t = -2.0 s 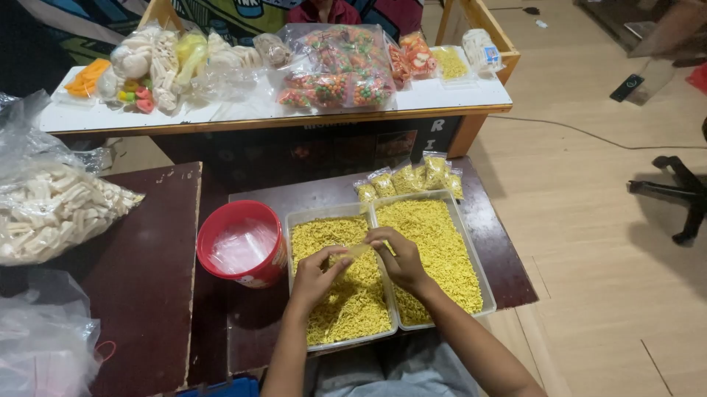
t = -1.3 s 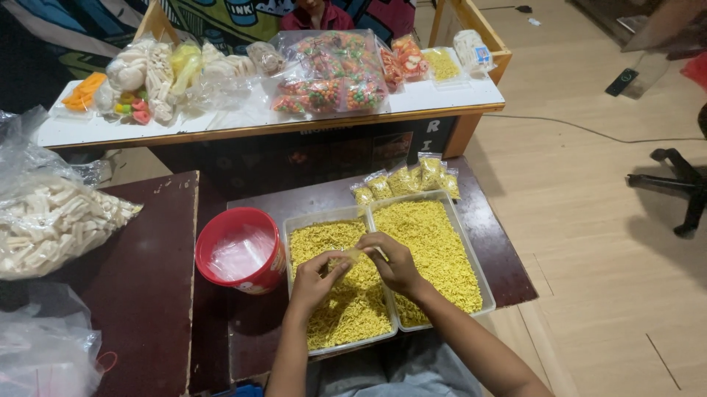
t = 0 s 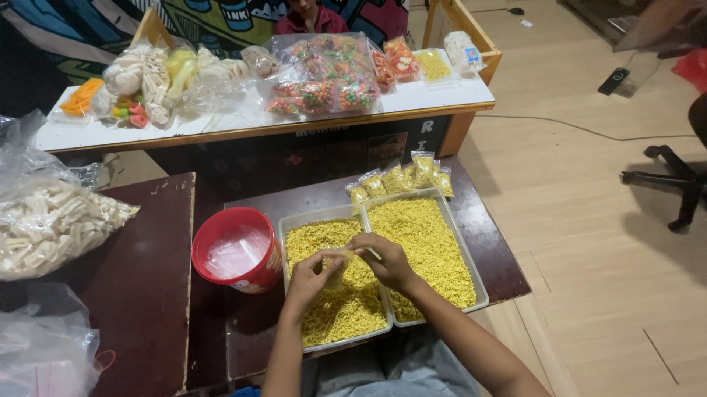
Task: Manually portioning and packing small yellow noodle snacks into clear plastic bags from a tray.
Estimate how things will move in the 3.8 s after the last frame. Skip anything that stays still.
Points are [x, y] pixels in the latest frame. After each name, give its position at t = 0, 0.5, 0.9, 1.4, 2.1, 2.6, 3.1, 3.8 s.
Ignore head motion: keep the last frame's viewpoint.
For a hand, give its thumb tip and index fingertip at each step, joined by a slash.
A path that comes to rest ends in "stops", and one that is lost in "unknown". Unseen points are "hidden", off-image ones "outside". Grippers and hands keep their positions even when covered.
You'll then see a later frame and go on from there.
left hand: [348, 259]/[350, 256] [344, 259]/[346, 253] [334, 254]/[335, 252] [342, 260]/[341, 254] [335, 257]/[330, 249] [333, 254]/[332, 251] [336, 258]/[336, 256] [339, 257]/[339, 255]
right hand: [355, 251]/[349, 251] [349, 249]/[344, 249] [354, 239]/[357, 232] [346, 251]/[345, 251] [346, 254]/[347, 253] [347, 250]/[345, 248] [350, 250]/[353, 249] [349, 252]/[352, 252]

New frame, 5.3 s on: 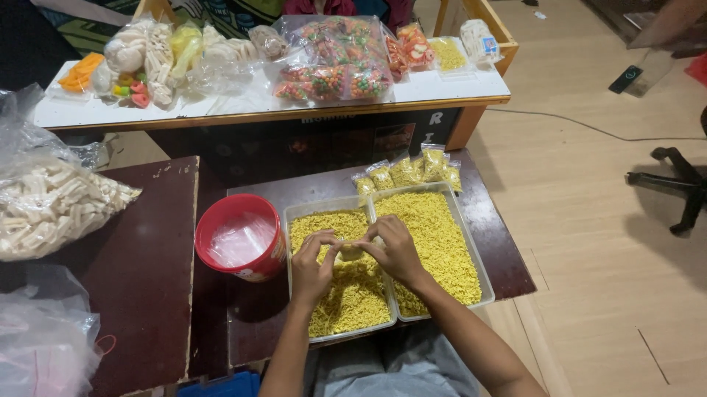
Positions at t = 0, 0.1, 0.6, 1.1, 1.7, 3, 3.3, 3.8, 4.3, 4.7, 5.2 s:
small clear bag of yellow noodle snacks: [350, 250] [350, 250] [355, 253] [348, 251] [434, 156] [414, 168] stops
small clear plastic zip bag: hidden hidden hidden hidden hidden hidden hidden hidden [235, 260] [340, 275] [346, 290]
left hand: [338, 244]/[337, 245] [338, 244]/[336, 245] [340, 244]/[338, 246] [335, 244]/[328, 249] [344, 247]/[341, 247] [314, 238]/[308, 228] [244, 209]/[240, 203] [245, 237]/[241, 226] [255, 257]/[244, 257] [345, 288]/[342, 297] [364, 305]/[354, 272]
right hand: [357, 243]/[365, 242] [358, 241]/[366, 241] [358, 237]/[368, 238] [343, 269]/[345, 240] [425, 166]/[444, 151] [365, 265]/[363, 247] [334, 299]/[334, 288] [331, 301]/[332, 295] [342, 295]/[340, 289] [350, 293]/[347, 281] [359, 282]/[350, 278]

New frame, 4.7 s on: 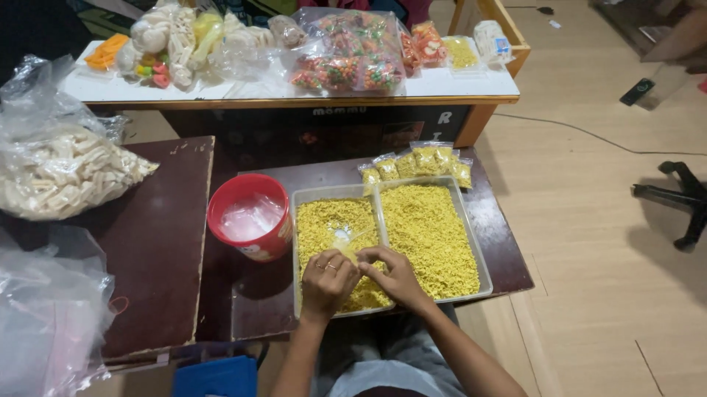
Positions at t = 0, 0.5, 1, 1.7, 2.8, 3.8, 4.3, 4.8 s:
small clear plastic zip bag: [349, 249] [354, 265] [351, 260] [349, 254] [334, 260] [335, 260] [335, 254] [355, 250]
left hand: [354, 261]/[350, 270] [370, 280]/[363, 247] [367, 275]/[355, 244] [355, 266]/[336, 244] [352, 269]/[334, 248] [352, 271]/[335, 246] [349, 262]/[330, 240] [377, 252]/[356, 232]
right hand: [358, 267]/[356, 256] [366, 258]/[358, 254] [366, 260]/[358, 257] [369, 250]/[359, 249] [358, 210]/[351, 206] [361, 254]/[364, 254] [365, 225]/[364, 226] [374, 222]/[378, 220]

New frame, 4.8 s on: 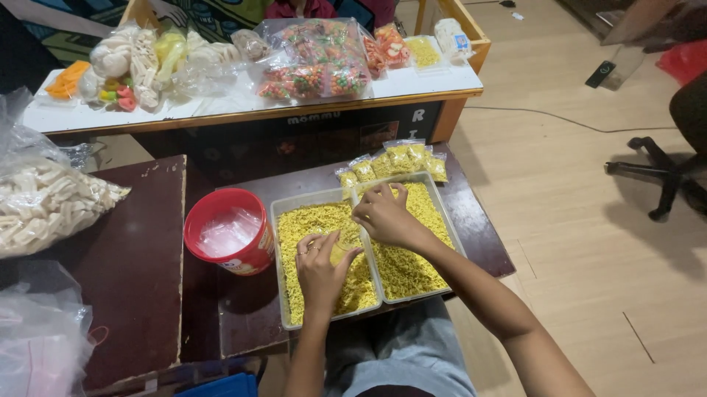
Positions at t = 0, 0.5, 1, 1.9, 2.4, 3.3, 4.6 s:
small clear plastic zip bag: [338, 251] [345, 241] [324, 254] [321, 269] [330, 264] [319, 269] [342, 253]
left hand: [360, 251]/[338, 234] [362, 247]/[341, 231] [338, 256]/[320, 239] [338, 277]/[324, 256] [346, 271]/[333, 251] [336, 267]/[319, 253] [356, 263]/[339, 244]
right hand: [354, 222]/[358, 220] [360, 218]/[363, 219] [361, 215]/[357, 217] [350, 268]/[356, 268] [350, 235]/[351, 236] [353, 225]/[351, 227] [355, 229]/[358, 230]

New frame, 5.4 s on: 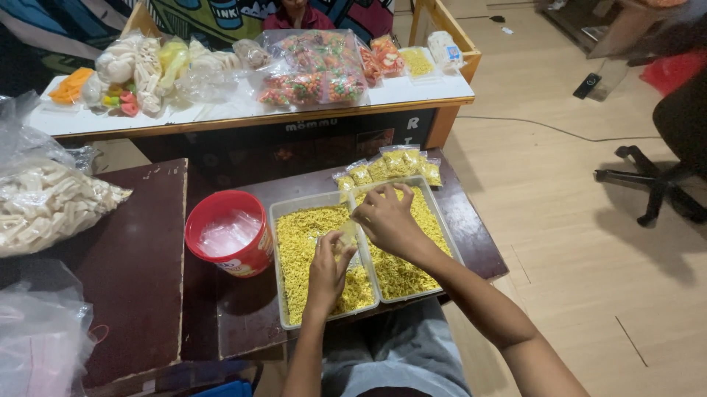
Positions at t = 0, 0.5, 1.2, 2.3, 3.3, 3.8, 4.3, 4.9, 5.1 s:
small clear plastic zip bag: [344, 243] [327, 252] [308, 260] [329, 260] [336, 253] [314, 263] [314, 265] [318, 268] [323, 264]
left hand: [357, 248]/[343, 236] [332, 258]/[316, 234] [316, 261]/[303, 234] [344, 269]/[322, 254] [356, 254]/[340, 245] [330, 267]/[310, 258] [330, 272]/[308, 257] [335, 274]/[315, 259] [338, 272]/[319, 258]
right hand: [358, 221]/[360, 219] [351, 224]/[354, 221] [345, 255]/[346, 253] [351, 229]/[352, 230] [366, 212]/[365, 211] [344, 226]/[342, 230] [350, 258]/[351, 259] [353, 260]/[354, 263] [350, 241]/[352, 244]

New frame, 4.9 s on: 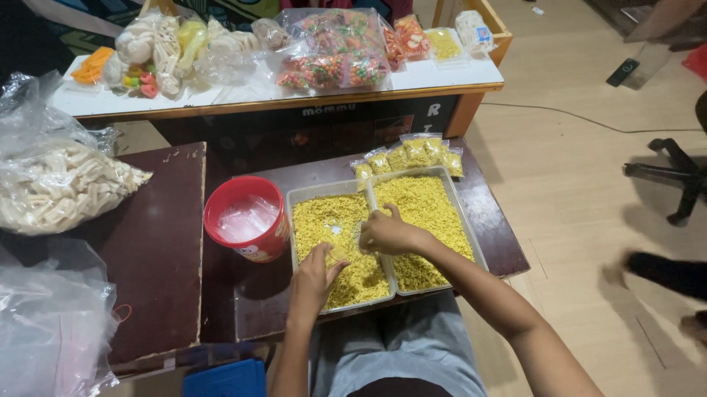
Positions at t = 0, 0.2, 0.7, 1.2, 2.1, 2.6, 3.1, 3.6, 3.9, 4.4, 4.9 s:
small clear plastic zip bag: [335, 258] [340, 255] [360, 243] [367, 237] [329, 259] [334, 257] [344, 256] [353, 249] [351, 251] stops
left hand: [351, 265]/[331, 249] [354, 263]/[335, 249] [376, 252]/[357, 238] [383, 246]/[365, 234] [343, 268]/[327, 252] [346, 266]/[332, 249] [361, 262]/[343, 249] [372, 255]/[354, 239] [371, 267]/[356, 249] [356, 254]/[354, 243] [355, 252]/[351, 242]
right hand: [370, 252]/[371, 255] [367, 233]/[369, 235] [377, 222]/[382, 222] [383, 218]/[386, 216] [372, 264]/[378, 265] [362, 244]/[361, 245] [362, 231]/[367, 230] [364, 228]/[364, 231] [362, 226]/[359, 227] stops

